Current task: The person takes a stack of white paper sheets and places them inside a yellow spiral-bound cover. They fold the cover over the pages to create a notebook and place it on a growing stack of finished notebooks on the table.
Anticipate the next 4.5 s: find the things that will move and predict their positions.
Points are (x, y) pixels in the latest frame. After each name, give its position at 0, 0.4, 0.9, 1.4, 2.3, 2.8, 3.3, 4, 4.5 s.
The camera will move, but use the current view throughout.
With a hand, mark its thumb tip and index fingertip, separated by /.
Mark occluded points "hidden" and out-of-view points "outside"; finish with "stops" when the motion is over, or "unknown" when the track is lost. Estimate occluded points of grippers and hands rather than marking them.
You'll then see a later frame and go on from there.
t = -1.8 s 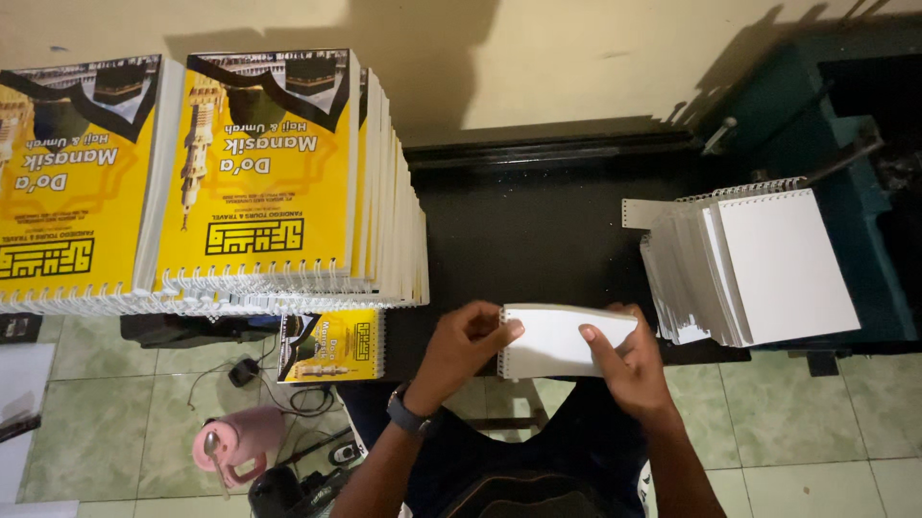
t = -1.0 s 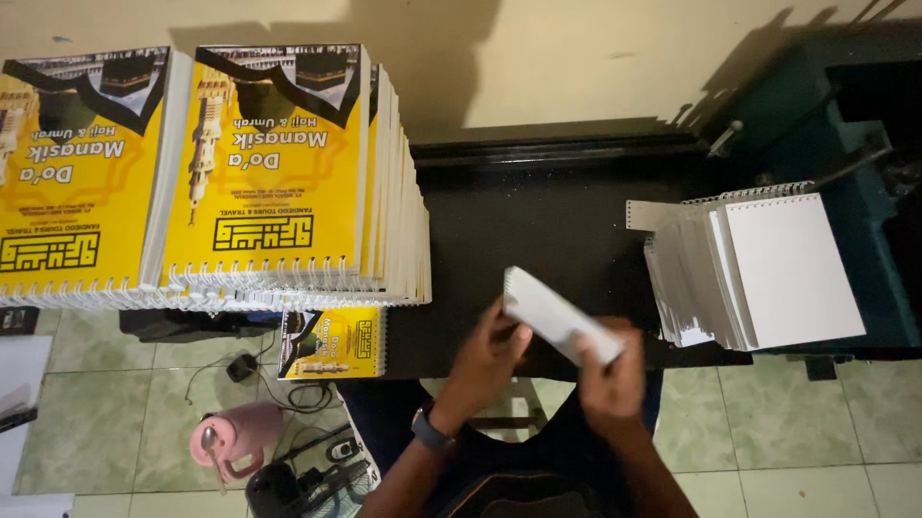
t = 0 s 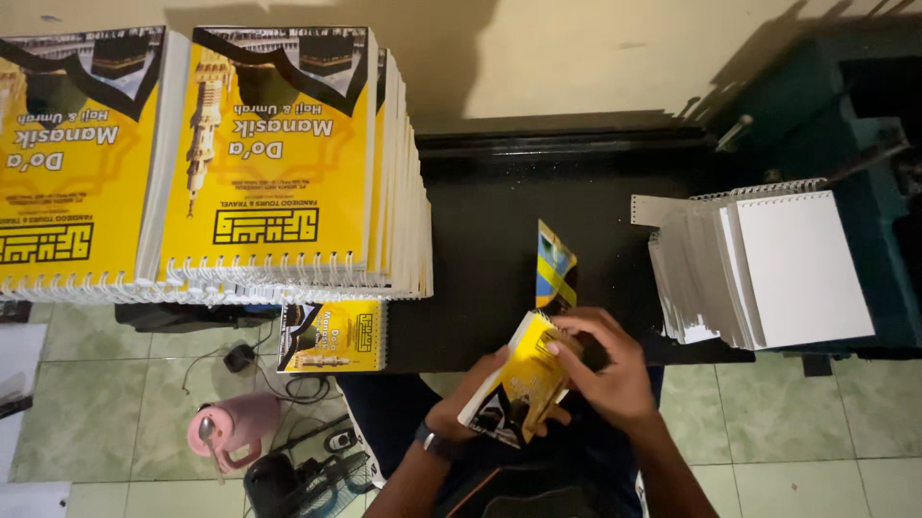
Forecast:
spiral notebook with yellow cover and white pages: (521, 380) (516, 389) (463, 380) (322, 337) stops
spiral notebook with yellow cover and white pages: (804, 269) (804, 269) (804, 269) (804, 269) (804, 269) (759, 272) (548, 348) (540, 362) (531, 352)
left hand: (506, 354)/(563, 377) (477, 342)/(546, 375) (420, 392)/(421, 377) (282, 356)/(259, 342) (271, 368)/(242, 367) (435, 369)/(435, 362) (522, 342)/(530, 322) (523, 348)/(528, 337) (514, 334)/(517, 319)
right hand: (554, 355)/(554, 329) (557, 383)/(557, 361) (507, 379)/(508, 368) (372, 357)/(381, 330) (576, 296)/(609, 274) (707, 302)/(751, 267) (580, 356)/(588, 330) (558, 341)/(550, 317) (567, 324)/(565, 312)

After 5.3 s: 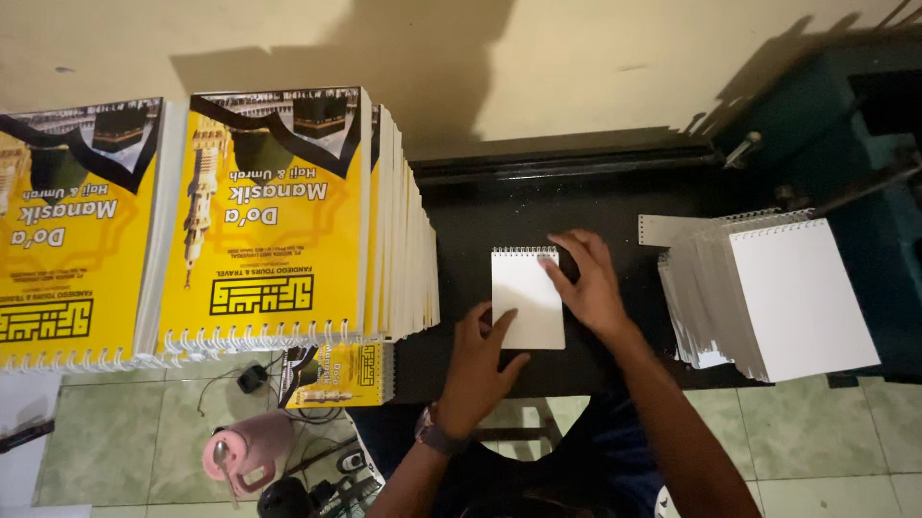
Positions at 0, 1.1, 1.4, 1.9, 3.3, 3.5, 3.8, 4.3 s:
spiral notebook with yellow cover and white pages: (527, 299) (525, 220) (525, 219) (525, 221) (541, 276) (566, 327) (577, 346) (570, 348)
left hand: (526, 357)/(515, 318) (521, 266)/(512, 245) (522, 267)/(513, 249) (519, 269)/(512, 249) (518, 323)/(499, 296) (508, 323)/(495, 295) (520, 338)/(516, 325) (517, 344)/(507, 329)
right hand: (545, 273)/(550, 252) (544, 270)/(544, 246) (543, 272)/(546, 250) (545, 269)/(544, 249) (572, 299)/(570, 287) (605, 317)/(595, 307) (595, 344)/(605, 335) (590, 347)/(606, 346)

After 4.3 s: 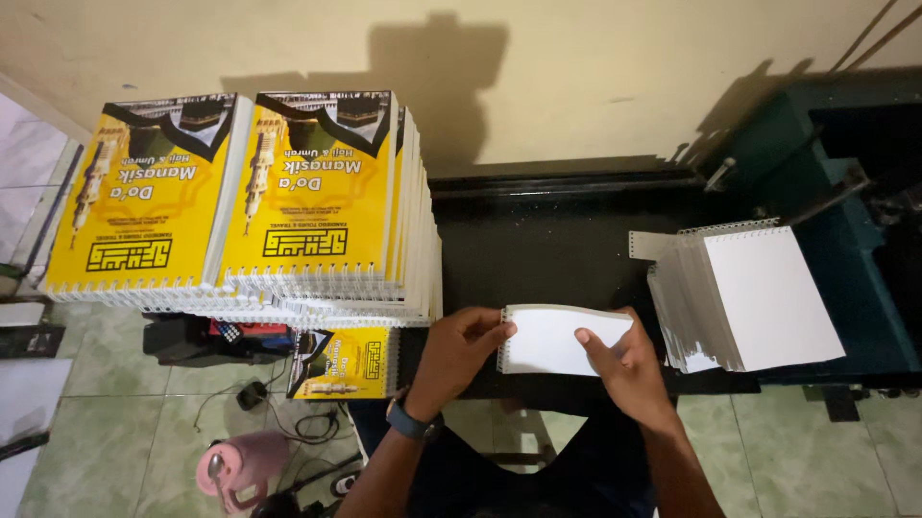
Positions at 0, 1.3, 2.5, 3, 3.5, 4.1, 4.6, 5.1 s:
spiral notebook with yellow cover and white pages: (565, 340) (569, 336) (508, 405) (483, 409) (347, 398) (333, 366) (335, 365) (344, 367)
left hand: (516, 331)/(507, 322) (515, 358)/(506, 347) (499, 390)/(519, 378) (405, 394)/(448, 391) (300, 432)/(304, 409) (309, 396)/(280, 379) (309, 396)/(283, 377) (353, 397)/(328, 394)
right hand: (583, 339)/(597, 340) (589, 339)/(602, 338) (531, 381)/(531, 356) (535, 399)/(535, 388) (396, 395)/(404, 387) (371, 418)/(385, 357) (381, 419)/(396, 354) (686, 307)/(767, 268)

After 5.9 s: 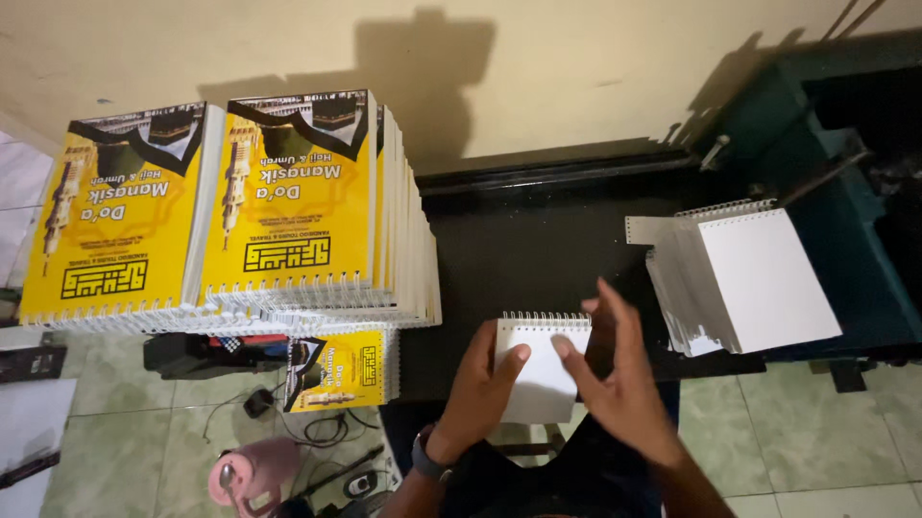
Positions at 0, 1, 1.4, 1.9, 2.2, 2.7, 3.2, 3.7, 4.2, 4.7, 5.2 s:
spiral notebook with yellow cover and white pages: (540, 368) (537, 345) (520, 307) (526, 294) (524, 293) (520, 237) (518, 228) stops
left hand: (525, 353)/(527, 337) (531, 315)/(523, 301) (510, 262)/(504, 266) (526, 312)/(515, 289) (509, 348)/(511, 321) (511, 282)/(511, 262) (508, 265)/(505, 244) (507, 267)/(505, 247) (507, 270)/(504, 248) stops
right hand: (563, 356)/(592, 293) (566, 307)/(560, 300) (543, 271)/(541, 259) (541, 259)/(542, 242) (534, 354)/(542, 309) (540, 288)/(539, 264) (534, 268)/(537, 248) (537, 266)/(541, 248) (534, 270)/(538, 252) (535, 271)/(538, 253) (535, 261)/(557, 242)

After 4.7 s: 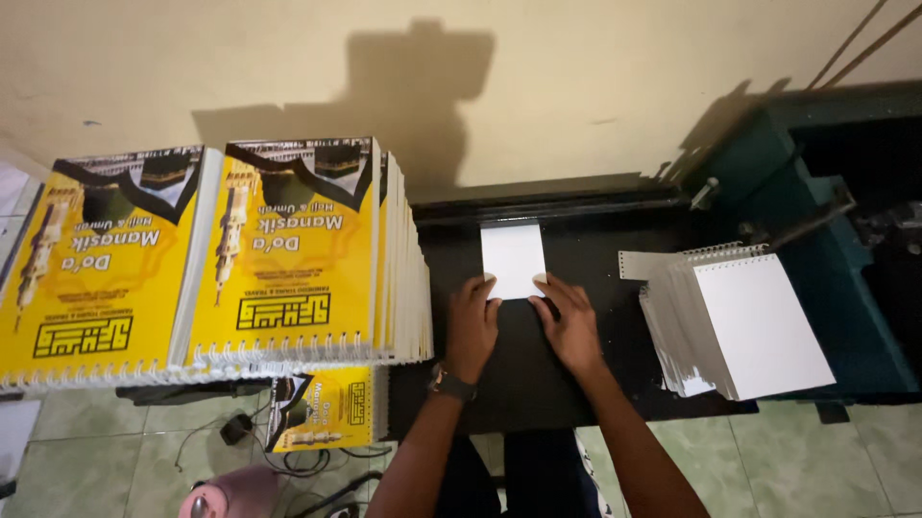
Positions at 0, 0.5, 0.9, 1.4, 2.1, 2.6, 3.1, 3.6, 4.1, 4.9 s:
spiral notebook with yellow cover and white pages: (513, 260) (513, 256) (529, 300) (569, 383) (571, 388) (569, 384) (570, 379) (561, 370) (515, 419) (512, 452)
left hand: (501, 305)/(497, 285) (500, 310)/(495, 281) (502, 348)/(478, 321) (517, 377)/(508, 362) (533, 387)/(520, 383) (527, 389)/(519, 377) (540, 404)/(516, 401) (511, 391)/(515, 364) (499, 414)/(531, 416) (486, 474)/(503, 429)
right hand: (531, 308)/(534, 289) (531, 298)/(552, 278) (550, 323)/(551, 315) (586, 387)/(593, 369) (584, 388)/(596, 380) (581, 385)/(593, 378) (589, 383)/(599, 373) (576, 425)/(584, 400) (539, 499)/(525, 414) (564, 448)/(559, 426)

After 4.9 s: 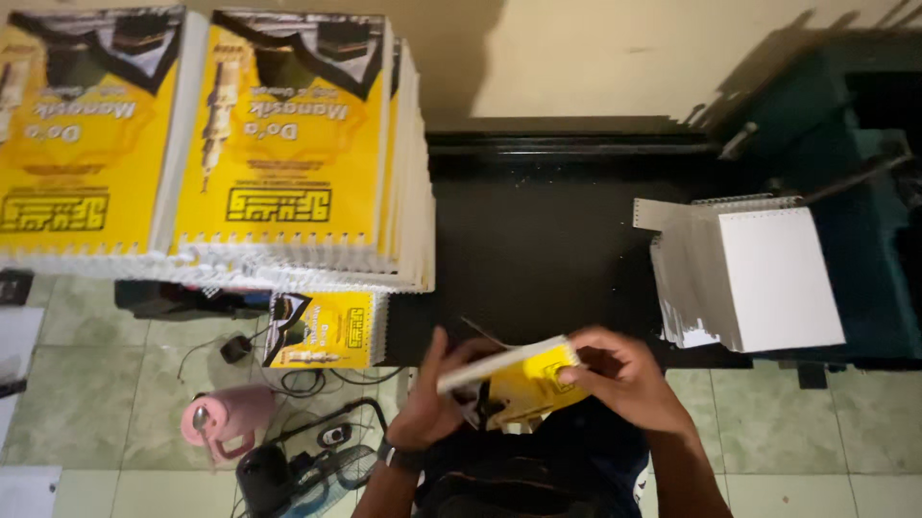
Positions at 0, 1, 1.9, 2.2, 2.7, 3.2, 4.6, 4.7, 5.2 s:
spiral notebook with yellow cover and white pages: (511, 383) (322, 332) stops
spiral notebook with white pages: (779, 278) (779, 278) (779, 278) (779, 278) (779, 278) (779, 278) (539, 381) (535, 380) (528, 348)
left hand: (484, 402)/(504, 362) (275, 341)/(262, 326) outside/(17, 178) outside/(9, 28) outside/(16, 23) outside/(8, 34) (531, 379)/(535, 367) (531, 375)/(535, 363) (530, 341)/(528, 337)
right hand: (564, 383)/(560, 362) (351, 387)/(380, 324) (465, 186)/(462, 97) (419, 142)/(395, 37) (424, 144)/(387, 33) (442, 147)/(401, 38) (561, 351)/(550, 332) (555, 354)/(547, 339) (561, 322)/(564, 313)

